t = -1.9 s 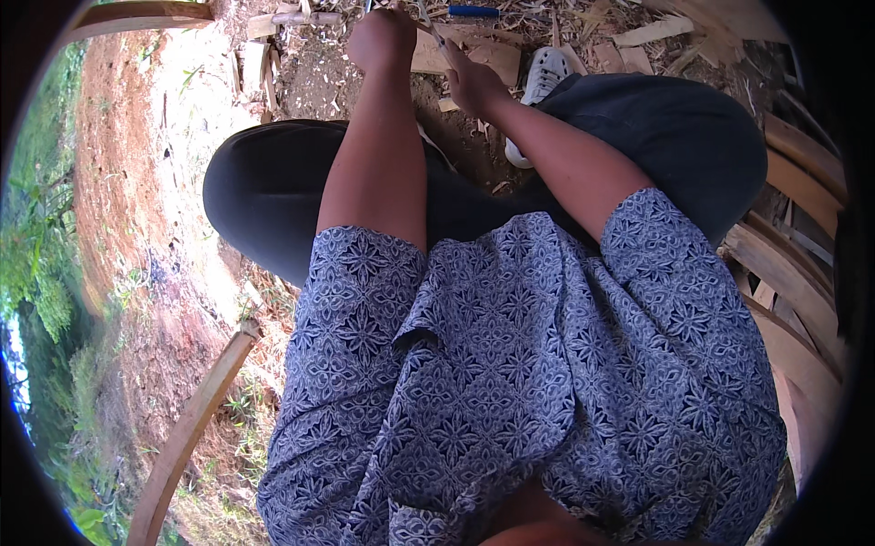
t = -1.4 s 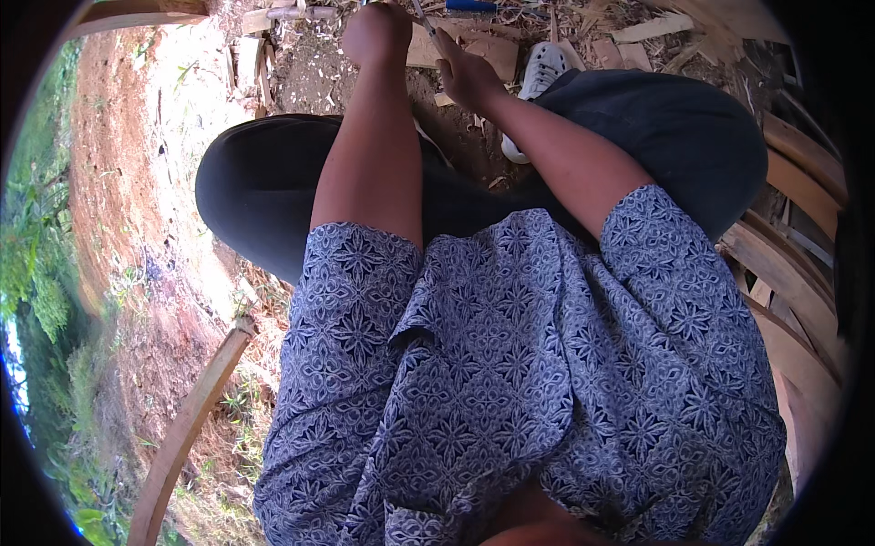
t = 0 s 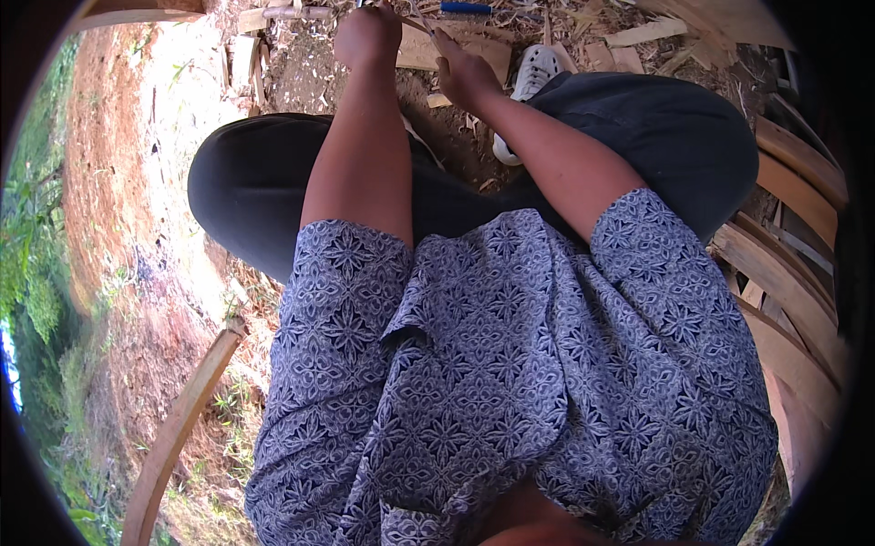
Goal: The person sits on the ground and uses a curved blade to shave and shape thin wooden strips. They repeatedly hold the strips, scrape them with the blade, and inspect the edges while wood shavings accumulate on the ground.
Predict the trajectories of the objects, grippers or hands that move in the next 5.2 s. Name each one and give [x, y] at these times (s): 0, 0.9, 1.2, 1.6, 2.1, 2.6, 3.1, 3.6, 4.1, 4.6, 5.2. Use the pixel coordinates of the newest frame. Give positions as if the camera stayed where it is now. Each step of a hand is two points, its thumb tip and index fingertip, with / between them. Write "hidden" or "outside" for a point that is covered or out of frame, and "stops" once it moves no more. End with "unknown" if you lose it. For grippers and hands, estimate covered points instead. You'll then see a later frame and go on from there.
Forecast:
curved knife with wooden handle: [432, 34] [438, 46] [427, 35] [434, 39] [442, 47] [439, 47] [431, 16] [433, 21] [440, 17] [434, 16] [427, 10]
left hand: [386, 3]/[378, 22] [385, 3]/[377, 22] [390, 5]/[379, 20] [398, 7]/[383, 12] [395, 23]/[378, 25] [397, 15]/[383, 22] stops
right hand: [441, 62]/[441, 31] [441, 61]/[442, 35] [438, 61]/[441, 33] [439, 66]/[443, 37] [431, 73]/[439, 56] [444, 57]/[447, 42] [437, 47]/[439, 31] [439, 48]/[440, 28] [442, 42]/[441, 27] [436, 40]/[437, 20] [433, 33]/[432, 5]

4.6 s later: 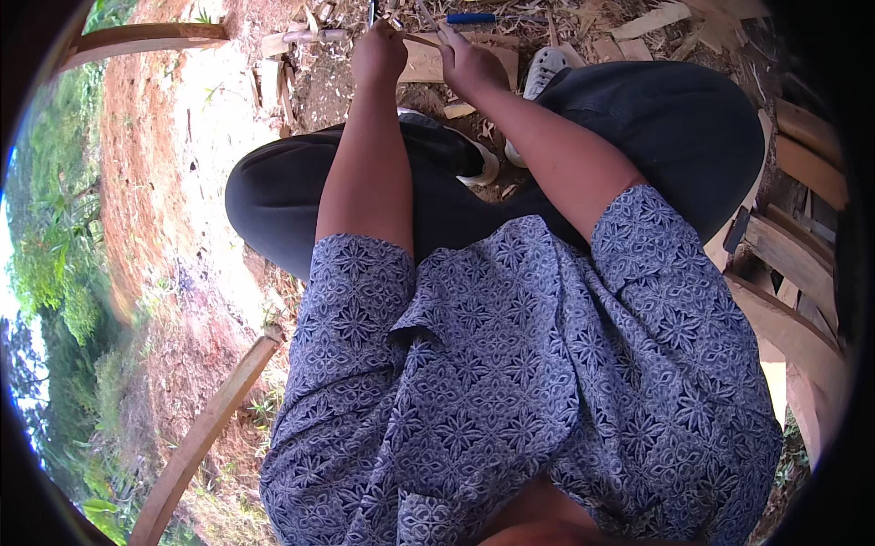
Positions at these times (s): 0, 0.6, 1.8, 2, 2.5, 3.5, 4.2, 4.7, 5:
thin wooden strip: [412, 37] [414, 37] [418, 35] [420, 34] [424, 35] [427, 34] [426, 36] [425, 39] outside
curved knife with wooden handle: [439, 29] [430, 24] [433, 30] [439, 45] [451, 52] [467, 62] [465, 59] [447, 43] [470, 38]
left hand: [401, 32]/[394, 33] [401, 30]/[393, 31] [397, 24]/[394, 27] [397, 26]/[394, 28] [401, 23]/[400, 26] [404, 19]/[400, 24] [402, 22]/[399, 27] [399, 24]/[392, 30] outside/[375, 2]
right hand: [444, 52]/[443, 32] [439, 45]/[435, 19] [433, 41]/[434, 15] [434, 50]/[435, 27] [456, 63]/[453, 41] [471, 73]/[467, 51] [471, 70]/[466, 49] [455, 64]/[453, 42] [477, 52]/[486, 46]

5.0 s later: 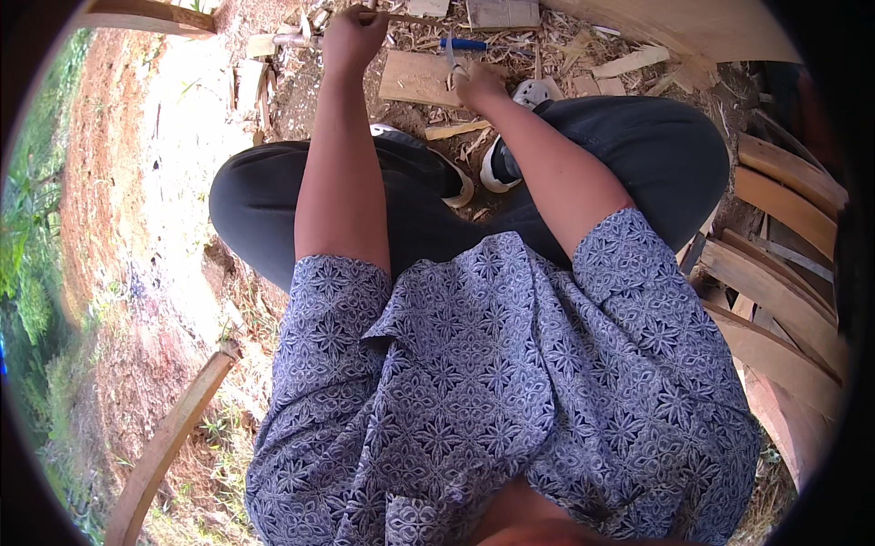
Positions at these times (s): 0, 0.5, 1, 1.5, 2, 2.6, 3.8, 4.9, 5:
thin wooden strip: [401, 18] outside outside outside outside outside outside outside outside
curved knife with wooden handle: [451, 63] outside outside outside outside outside outside outside outside
left hand: [381, 14]/[373, 18] [229, 14]/[248, 9] outside outside outside/[401, 6] outside/[417, 21] [400, 8]/[421, 43] [417, 10]/[429, 49] [404, 2]/[423, 45]
right hand: [457, 77]/[465, 72] outside [554, 0]/outside outside outside outside outside outside outside

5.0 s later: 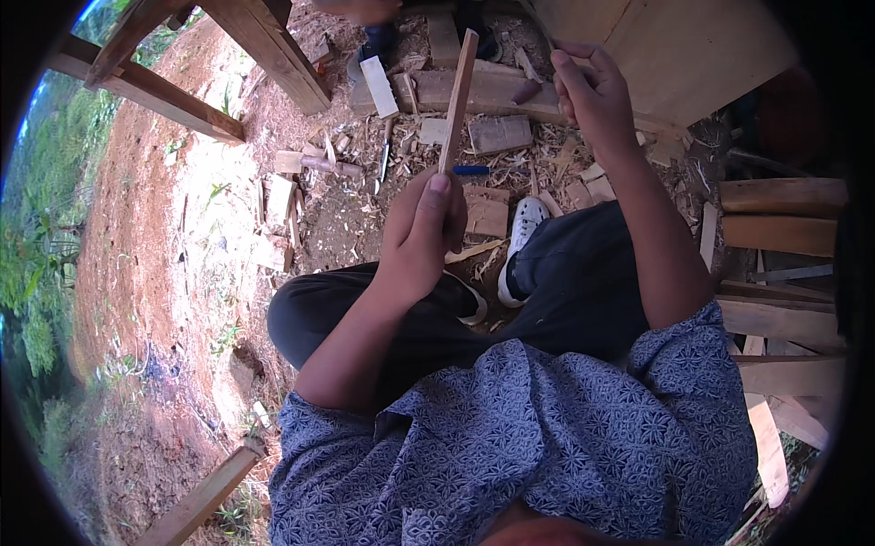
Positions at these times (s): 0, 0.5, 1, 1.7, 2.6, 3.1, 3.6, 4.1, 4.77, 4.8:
thin wooden strip: [453, 130] [426, 135] [429, 133] [443, 140] [437, 124] [445, 121] [451, 137] [427, 135] [439, 122] [441, 124]
curved knife with wooden handle: [552, 46] [446, 177] [451, 173] [483, 102] [453, 171] [461, 161] [592, 28] [445, 177] [460, 144] [455, 149]
left hand: [440, 175]/[454, 207] [413, 176]/[435, 210] [415, 171]/[430, 214] [429, 175]/[438, 218] [428, 178]/[442, 212] [437, 179]/[452, 208] [436, 202]/[452, 226] [422, 182]/[453, 203] [433, 182]/[447, 202] [434, 182]/[449, 203]
right hand: [555, 57]/[553, 49] [460, 187]/[464, 165] [457, 186]/[462, 158] [481, 120]/[496, 105] [455, 188]/[470, 166] [461, 174]/[484, 150] [576, 39]/[576, 51] [445, 189]/[465, 164] [460, 155]/[482, 142] [458, 159]/[482, 145]

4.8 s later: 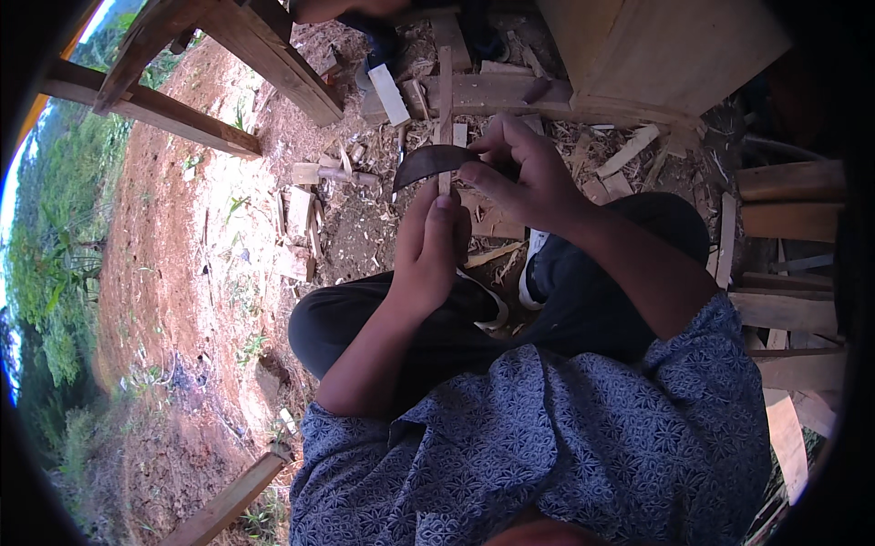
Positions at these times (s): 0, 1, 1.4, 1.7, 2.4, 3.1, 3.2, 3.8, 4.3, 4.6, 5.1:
thin wooden strip: [446, 134] [459, 125] [522, 165] [448, 150] [449, 142] [456, 156] [463, 144] [454, 141] [475, 142] [479, 144] [447, 243]
curved knife with wooden handle: [462, 158] [478, 143] [628, 22] [491, 132] [484, 132] [477, 139] [494, 112] [500, 119] [526, 91] [533, 82] [674, 20]
left hand: [443, 193]/[459, 213] [456, 199]/[471, 220] [490, 237]/[500, 255] [448, 190]/[470, 211] [455, 195]/[469, 225] [458, 197]/[472, 218] [465, 199]/[476, 219] [453, 197]/[462, 220] [464, 206]/[481, 229] [473, 215]/[484, 240] [448, 333]/[458, 342]
right hand: [466, 168]/[489, 152] [477, 158]/[496, 138] [614, 28]/[614, 39] [498, 139]/[510, 129] [498, 127]/[514, 107] [480, 151]/[499, 134] [492, 127]/[512, 114] [505, 129]/[519, 118] [528, 102]/[546, 87] [532, 103]/[547, 95] [666, 30]/[661, 47]

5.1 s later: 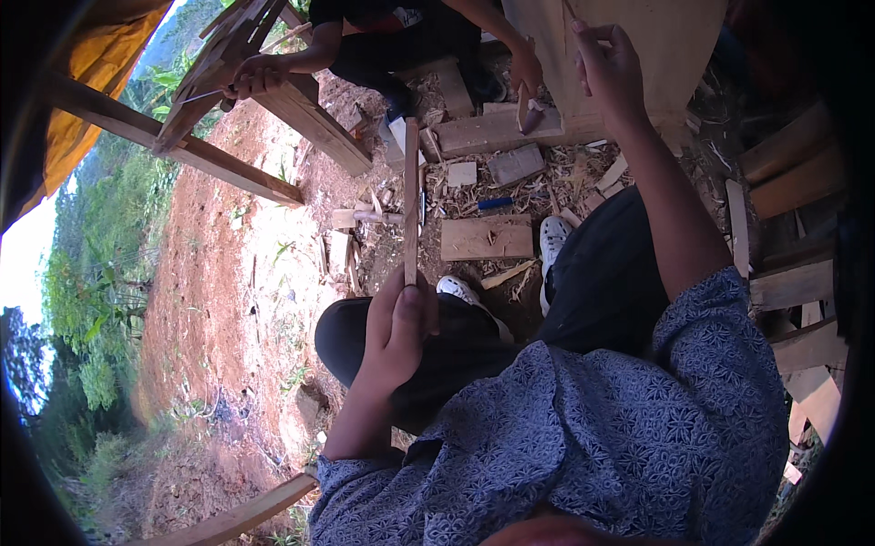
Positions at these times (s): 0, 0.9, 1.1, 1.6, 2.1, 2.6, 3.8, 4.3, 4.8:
thin wooden strip: [412, 218] [394, 111] [418, 135] [431, 148] [447, 150] [469, 152] [421, 142] [426, 152] [434, 150]
curved knife with wooden handle: [574, 20] [424, 125] [451, 108] [458, 104] [537, 33] [495, 79] [459, 146] [446, 195] [458, 130]
left hand: [415, 279]/[431, 296] [397, 158]/[416, 185] [414, 174]/[428, 198] [425, 193]/[436, 220] [437, 196]/[447, 220] [461, 198]/[469, 220] [425, 190]/[440, 209] [433, 209]/[449, 212] [436, 190]/[463, 195]
right hand: [567, 32]/[576, 47] [432, 130]/[449, 116] [452, 120]/[468, 113] [465, 91]/[480, 83] [533, 40]/[525, 54] [485, 98]/[485, 115] [452, 158]/[464, 157] [442, 201]/[459, 192] [457, 136]/[452, 157]

